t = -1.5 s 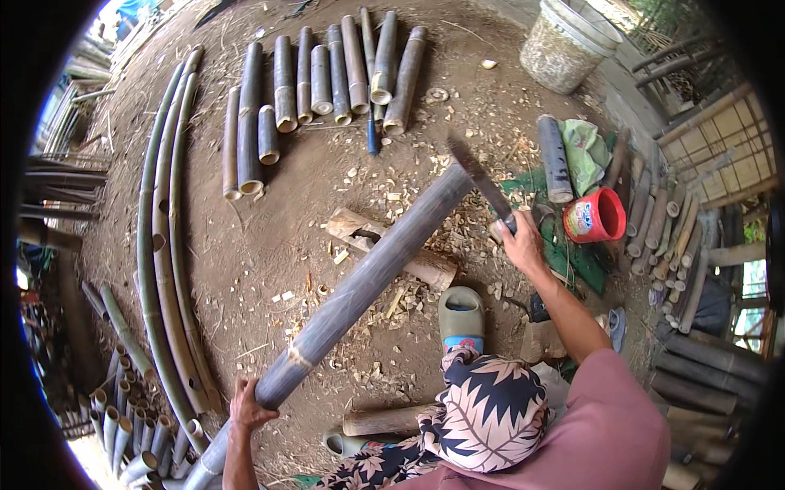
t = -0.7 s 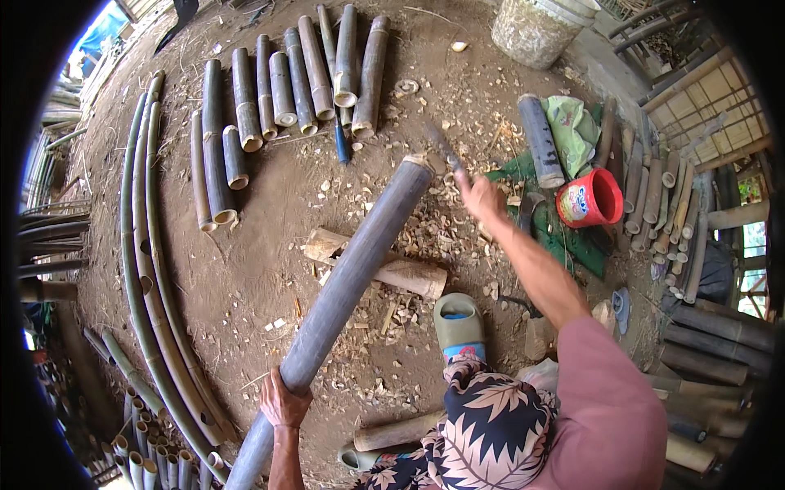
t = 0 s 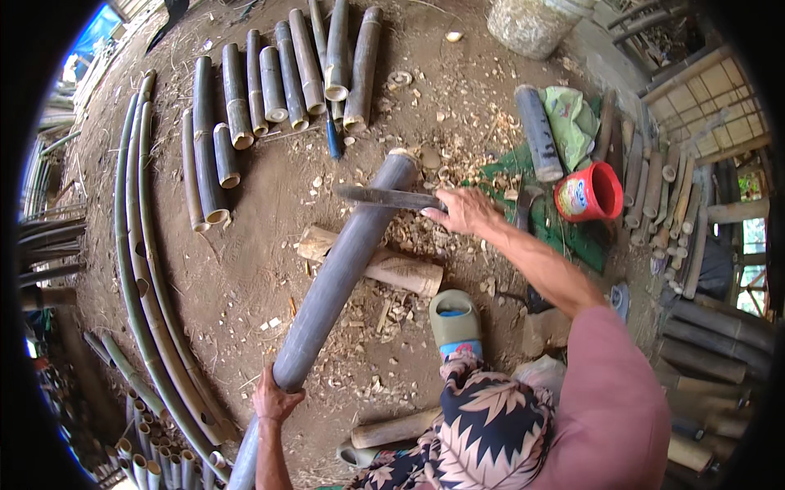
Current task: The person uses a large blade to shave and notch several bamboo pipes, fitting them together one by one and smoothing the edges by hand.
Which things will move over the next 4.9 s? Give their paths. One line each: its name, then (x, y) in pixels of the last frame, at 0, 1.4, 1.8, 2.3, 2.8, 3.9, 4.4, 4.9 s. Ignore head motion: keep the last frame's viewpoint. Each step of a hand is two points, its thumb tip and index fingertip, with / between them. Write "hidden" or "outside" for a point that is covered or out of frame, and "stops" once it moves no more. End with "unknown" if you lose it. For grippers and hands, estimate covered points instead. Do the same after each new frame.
machete: (399, 200) (406, 193) (417, 167) (395, 214) (404, 177) (414, 176) (426, 164) (438, 158)
left hand: (299, 393)/(269, 364) (313, 362)/(287, 335) (312, 369)/(288, 335) (312, 357)/(283, 331) (312, 368)/(285, 337) (318, 355)/(290, 312) (318, 340)/(291, 305) (319, 348)/(295, 308)
right hand: (432, 197)/(452, 202) (443, 192)/(466, 201) (434, 202)/(452, 209) (424, 213)/(450, 214) (436, 192)/(452, 206) (431, 207)/(446, 219) (432, 197)/(450, 218) (448, 186)/(458, 206)

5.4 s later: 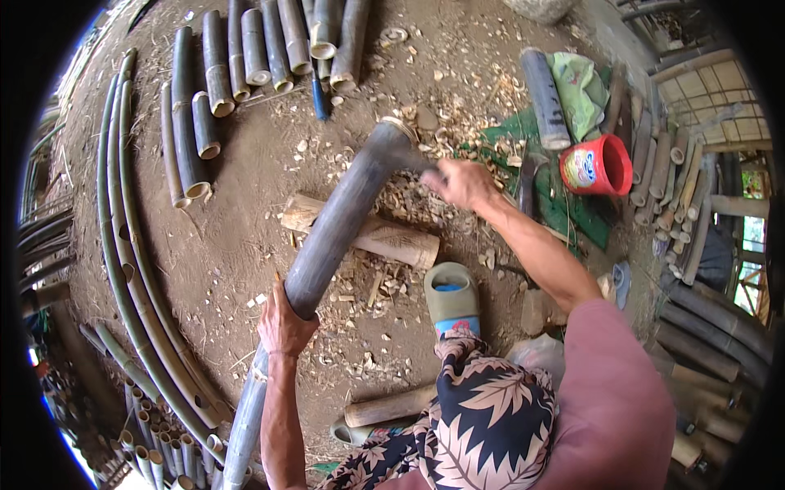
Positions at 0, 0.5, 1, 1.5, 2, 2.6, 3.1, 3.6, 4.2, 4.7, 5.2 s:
thick grey bamboo pole: (307, 282) (307, 284) (303, 290) (280, 339) (279, 378) (256, 376) (272, 384) (286, 387) (291, 380) (289, 384) (296, 386)
machete: (405, 159) (382, 190) (388, 173) (442, 88) (466, 134) (466, 134) (466, 134) (466, 134) (473, 117) (346, 243) (332, 264)
short notched tan bamboo block: (362, 233) (362, 233) (362, 233) (362, 233) (362, 233) (340, 278) (362, 195) (370, 284) (363, 283) (357, 294) (357, 294)
left hand: (309, 313)/(282, 282) (311, 321)/(283, 282) (307, 328)/(292, 290) (331, 302)/(308, 265) (355, 306)/(332, 264) (276, 368)/(247, 341) (294, 372)/(266, 350) (311, 385)/(286, 358) (320, 250)/(303, 241) (342, 351)/(313, 322) (346, 360)/(317, 331)
right hand: (428, 170)/(448, 178) (422, 193)/(445, 192) (423, 192)/(445, 192) (460, 118)/(465, 123) (447, 210)/(452, 183) (387, 315)/(382, 262) (400, 253)/(403, 199) (427, 330)/(418, 280) (491, 153)/(498, 128) (411, 265)/(409, 247) (400, 277)/(396, 255)

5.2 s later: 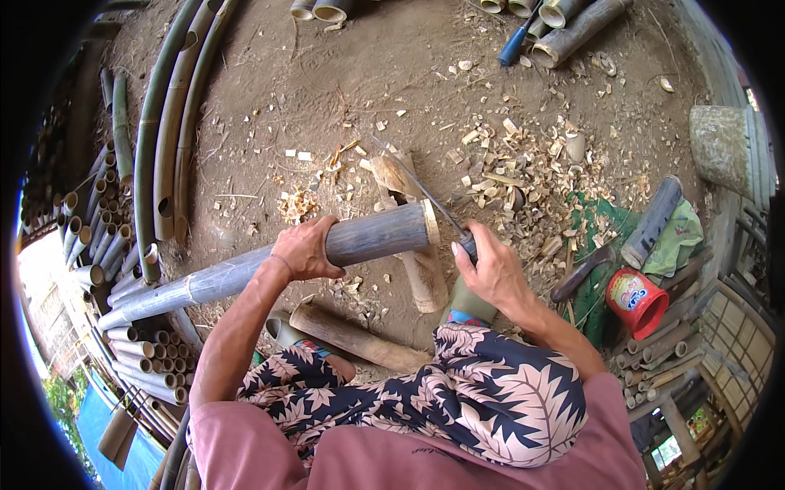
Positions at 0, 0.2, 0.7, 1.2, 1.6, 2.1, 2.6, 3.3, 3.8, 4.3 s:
machete: (427, 196) (416, 192) (411, 180) (428, 186) (413, 165) (431, 199) (415, 153) (441, 202) (427, 190) (435, 149)
left hand: (340, 272)/(333, 225) (340, 270)/(329, 222) (340, 264)/(330, 226) (339, 264)/(330, 222) (336, 258)/(328, 225) (335, 253)/(327, 218) (339, 261)/(332, 221) (338, 258)/(332, 219) (337, 251)/(328, 213) (334, 252)/(328, 219)
right hand: (458, 249)/(469, 228) (450, 244)/(460, 222) (449, 239)/(460, 227) (454, 232)/(465, 217) (451, 238)/(460, 217) (454, 232)/(465, 223) (452, 238)/(463, 220) stops

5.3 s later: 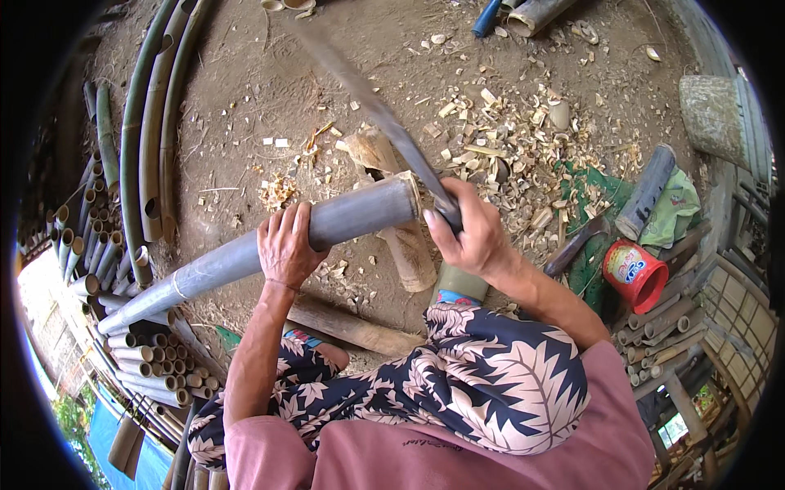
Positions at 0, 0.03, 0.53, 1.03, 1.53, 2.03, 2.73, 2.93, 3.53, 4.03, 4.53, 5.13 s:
machete: (388, 125) (396, 112) (413, 169) (412, 164) (403, 115) (405, 163) (396, 149) (409, 175) (385, 131) (416, 183) (387, 115) (404, 151)
left hand: (321, 240)/(308, 203) (322, 239)/(308, 203) (320, 234)/(306, 200) (329, 247)/(316, 209) (327, 236)/(315, 202) (324, 232)/(312, 200) (335, 247)/(321, 204) (334, 237)/(322, 199) (330, 234)/(317, 198) (331, 233)/(315, 195) (339, 237)/(326, 198) (336, 230)/(323, 191)
right hand: (429, 212)/(443, 195) (432, 214)/(446, 197) (442, 203)/(452, 193) (439, 213)/(449, 197) stops

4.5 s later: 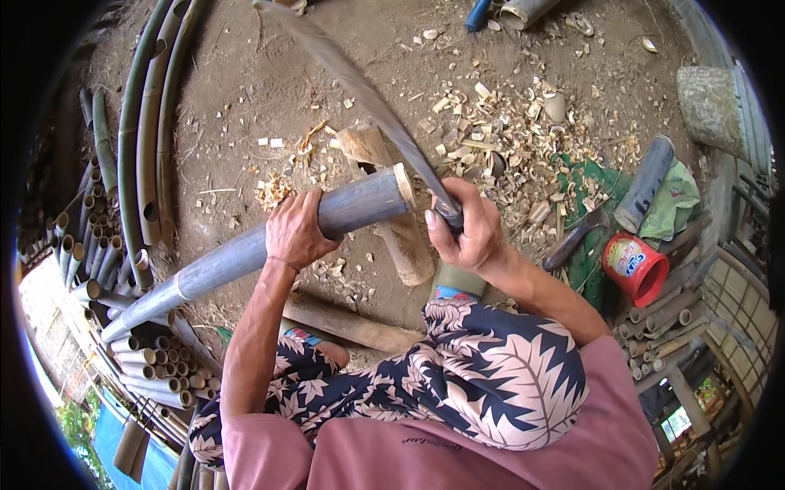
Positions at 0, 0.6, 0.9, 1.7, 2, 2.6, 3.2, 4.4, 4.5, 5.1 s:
thick grey bamboo pole: (270, 239) (268, 241) (269, 241) (214, 269) (208, 277) (253, 223) (307, 154) (367, 154) (351, 163) (370, 183)
machete: (378, 113) (397, 148) (409, 162) (543, 157) (535, 187) stops
short notched tan bamboo block: (389, 206) (389, 206) (389, 206) (389, 206) (389, 206) (389, 206) (459, 133) (615, 145) (610, 156) (610, 156)
left hand: (336, 236)/(322, 197) (332, 229)/(318, 190) (332, 225)/(317, 186) (336, 244)/(323, 187) (218, 288)/(196, 252) (220, 270)/(201, 239) (207, 265)/(191, 219) (216, 293)/(195, 251) (212, 309)/(191, 272) (236, 349)/(220, 309)
right hand: (426, 209)/(438, 191) (430, 205)/(444, 195) (433, 205)/(445, 192) (540, 205)/(559, 185) (443, 236)/(462, 204) (425, 225)/(452, 182) (458, 202)/(494, 170) (594, 173)/(625, 171) (557, 162)/(584, 143) (431, 130)/(430, 130)

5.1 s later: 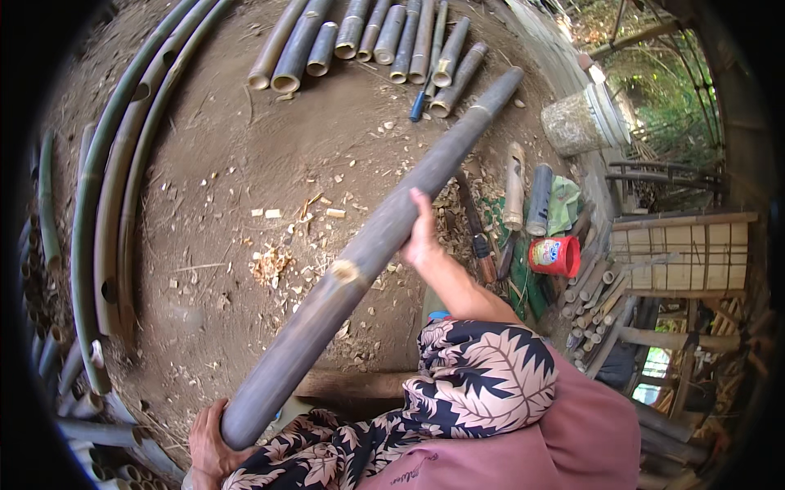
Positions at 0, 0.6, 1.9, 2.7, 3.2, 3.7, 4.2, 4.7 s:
thick grey bamboo pole: (386, 230) (396, 297) (353, 237) (345, 246) (346, 236) stops
long tan bamboo pole with holes: (128, 129) (128, 129) (128, 129) (128, 129) (117, 106) (136, 102) (107, 155) (146, 160)
long green bamboo pole: (102, 135) (102, 135) (102, 135) hidden (63, 143) (70, 140) stops
left hand: (254, 447)/(219, 406) outside/(255, 425) (207, 437)/(187, 421) (105, 344)/(70, 322) (112, 309)/(95, 296) (139, 319)/(106, 303) (199, 453)/(192, 414) outside
right hand: (420, 188)/(400, 197) (520, 137)/(473, 119) (345, 237)/(349, 251) (354, 236)/(361, 250) (343, 236)/(352, 259) (340, 239)/(350, 260) (308, 213)/(328, 210) (166, 163)/(169, 177)

